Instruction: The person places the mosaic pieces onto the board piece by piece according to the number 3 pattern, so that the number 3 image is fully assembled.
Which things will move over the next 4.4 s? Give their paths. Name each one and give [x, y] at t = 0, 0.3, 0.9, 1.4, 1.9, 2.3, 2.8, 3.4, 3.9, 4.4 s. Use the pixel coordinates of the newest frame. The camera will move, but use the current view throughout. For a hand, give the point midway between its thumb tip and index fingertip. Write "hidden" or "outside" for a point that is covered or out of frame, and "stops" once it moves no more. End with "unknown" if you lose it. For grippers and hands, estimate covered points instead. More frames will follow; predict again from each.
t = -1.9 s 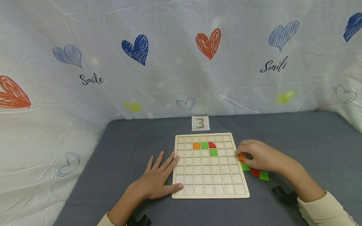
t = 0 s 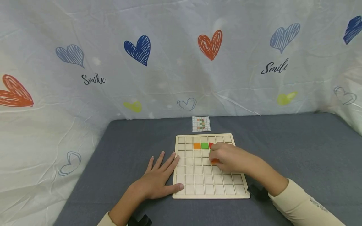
green square tile: hidden hidden [254, 164] [254, 164] [257, 165] [259, 165] [258, 166] [255, 164] [248, 166] [238, 164]
right hand: [214, 164] [213, 166] [218, 178] [234, 181] [246, 171] [254, 168] [253, 168] [250, 166] [246, 168] [236, 166]

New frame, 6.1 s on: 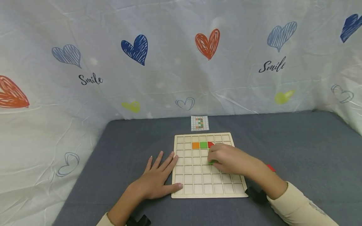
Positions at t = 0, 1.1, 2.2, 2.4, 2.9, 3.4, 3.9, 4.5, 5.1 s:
green square tile: [211, 163] [204, 162] stops
green square tile: hidden [273, 177] [273, 177] [273, 177] [274, 178] [273, 178] [270, 175] [259, 174] [245, 171]
right hand: [212, 164] [205, 165] [251, 176] [265, 179] [271, 184] [269, 181] [266, 177] [256, 176] [242, 174]

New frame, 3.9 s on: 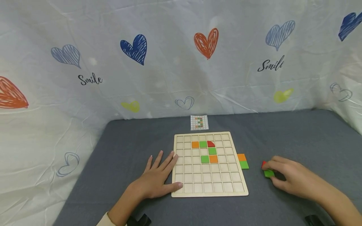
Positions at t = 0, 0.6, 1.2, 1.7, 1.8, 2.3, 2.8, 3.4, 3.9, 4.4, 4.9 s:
green square tile: [269, 173] [259, 172] [245, 170] [236, 170] [235, 169] [229, 169] [223, 168] [217, 169] [214, 169] stops
right hand: [265, 175] [255, 175] [242, 173] [232, 173] [231, 173] [226, 172] [220, 171] [216, 171] [213, 172] [228, 174] [254, 166]

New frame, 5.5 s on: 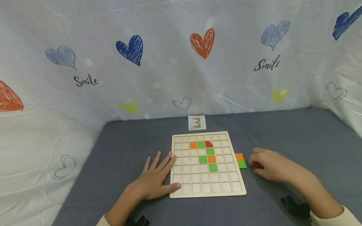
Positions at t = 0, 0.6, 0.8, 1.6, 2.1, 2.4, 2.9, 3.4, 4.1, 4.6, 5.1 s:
red quarter-circle tile: [257, 165] [251, 166] [251, 165] [246, 166] [239, 169] [234, 173] [224, 175] [219, 177] [214, 175] stops
right hand: [251, 170] [248, 172] [248, 172] [244, 171] [238, 175] [232, 177] [224, 179] [219, 181] [212, 181] [213, 181] [234, 167]

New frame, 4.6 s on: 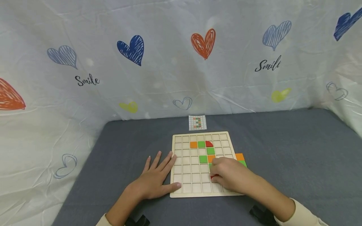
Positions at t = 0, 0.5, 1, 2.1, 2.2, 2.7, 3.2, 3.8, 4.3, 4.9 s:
green square tile: [243, 163] [243, 164] [242, 165] [240, 164] [239, 164] [236, 165] [228, 168] [217, 174] [210, 178] [204, 178]
right hand: [213, 181] [234, 167] [245, 166] [236, 164] [234, 164] [232, 167] [226, 170] [217, 177] [211, 180] [203, 183]

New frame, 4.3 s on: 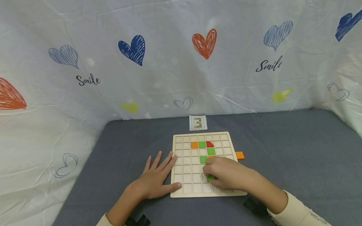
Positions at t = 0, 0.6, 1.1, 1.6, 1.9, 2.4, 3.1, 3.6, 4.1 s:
orange square tile: [240, 155] [240, 155] [240, 155] [240, 156] [240, 157] [240, 157] [239, 159] [228, 165] [217, 174]
right hand: [212, 180] [204, 183] [207, 183] [233, 162] [241, 159] [239, 159] [239, 161] [227, 168] [217, 176]

